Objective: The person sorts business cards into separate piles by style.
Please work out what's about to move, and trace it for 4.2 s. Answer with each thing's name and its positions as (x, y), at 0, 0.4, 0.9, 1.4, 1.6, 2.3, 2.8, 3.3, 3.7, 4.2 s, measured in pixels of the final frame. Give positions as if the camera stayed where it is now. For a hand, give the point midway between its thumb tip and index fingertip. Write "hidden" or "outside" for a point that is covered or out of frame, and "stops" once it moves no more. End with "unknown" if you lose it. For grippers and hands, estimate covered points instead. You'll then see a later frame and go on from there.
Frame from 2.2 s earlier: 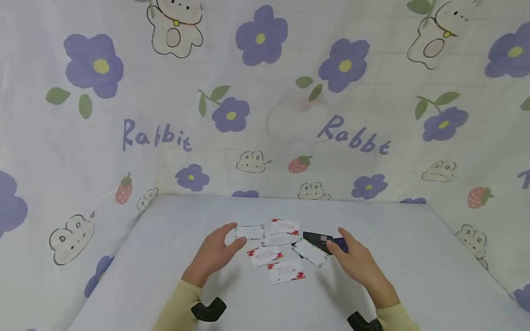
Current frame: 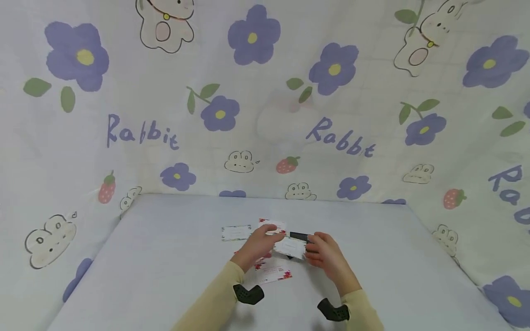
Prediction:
white business card with green leaf border: (291, 247) (256, 260) (229, 283) stops
left hand: (283, 225) (243, 238) (213, 261) (215, 261) (215, 259) (232, 216) stops
right hand: (311, 228) (282, 234) (256, 251) (256, 253) (257, 252) (305, 215) (315, 212) (315, 212) (313, 213) (282, 210)

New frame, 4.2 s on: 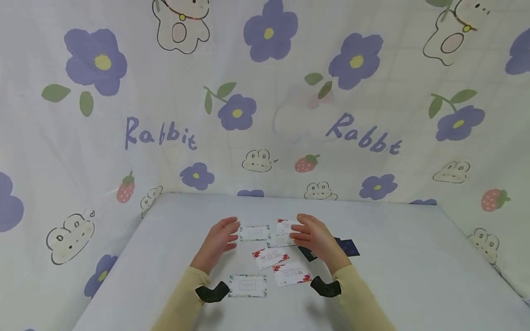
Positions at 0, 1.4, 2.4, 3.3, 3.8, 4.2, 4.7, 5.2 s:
white business card with green leaf border: (254, 233) (254, 234) (247, 279) (246, 284) stops
left hand: (245, 215) (242, 215) (231, 253) (233, 257) (241, 224) (235, 214) stops
right hand: (300, 211) (281, 213) (275, 250) (273, 257) (297, 234) (337, 216) (336, 217) (330, 219)

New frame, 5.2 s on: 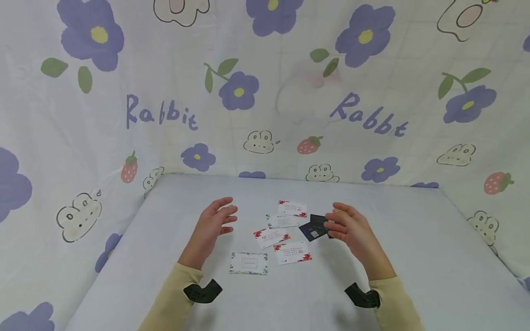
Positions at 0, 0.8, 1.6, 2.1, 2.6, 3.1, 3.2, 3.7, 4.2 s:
white business card with green leaves and text: (282, 222) (282, 222) (282, 222) (280, 221) (279, 223) (265, 239) (260, 244) (248, 263) (247, 263)
left hand: (240, 199) (265, 200) (264, 203) (264, 202) (261, 203) (246, 217) (242, 222) (232, 238) (232, 239)
right hand: (331, 202) (304, 200) (303, 202) (302, 203) (303, 203) (292, 216) (288, 220) (276, 237) (275, 238)

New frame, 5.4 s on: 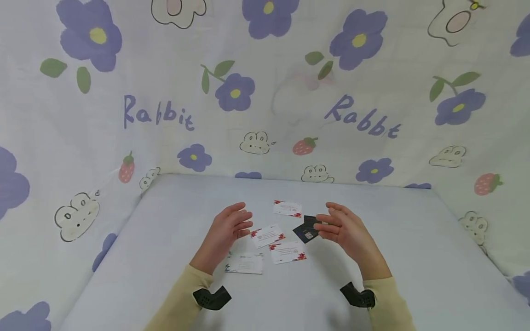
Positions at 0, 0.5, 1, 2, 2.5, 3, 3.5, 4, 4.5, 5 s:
left hand: (250, 204) (252, 199) (251, 199) (257, 202) (276, 222) (274, 224) (273, 224) (272, 225) (273, 225) (277, 227)
right hand: (325, 202) (335, 201) (333, 201) (330, 202) (314, 214) (308, 221) (309, 221) (309, 220) (312, 221) (313, 228)

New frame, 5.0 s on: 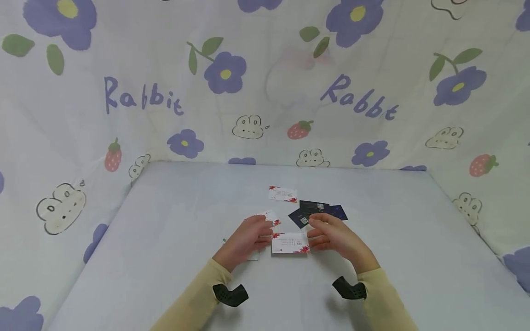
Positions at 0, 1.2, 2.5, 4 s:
white business card with red flowers: (271, 218) (271, 218) (271, 218) (260, 221)
left hand: (273, 215) (274, 216) (245, 194) (248, 205)
right hand: (309, 215) (309, 218) (330, 204) (284, 198)

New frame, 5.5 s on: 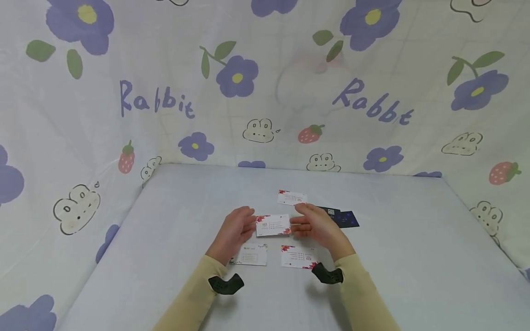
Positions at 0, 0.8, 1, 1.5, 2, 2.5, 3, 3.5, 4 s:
white business card with red flowers: (273, 225) (301, 240) (302, 247) (300, 254) stops
left hand: (256, 205) (279, 214) (282, 218) (285, 224) (285, 225) (285, 226) (278, 215) (253, 196) (253, 196)
right hand: (298, 202) (322, 215) (322, 220) (316, 228) (316, 230) (315, 229) (323, 222) (343, 207) (346, 205)

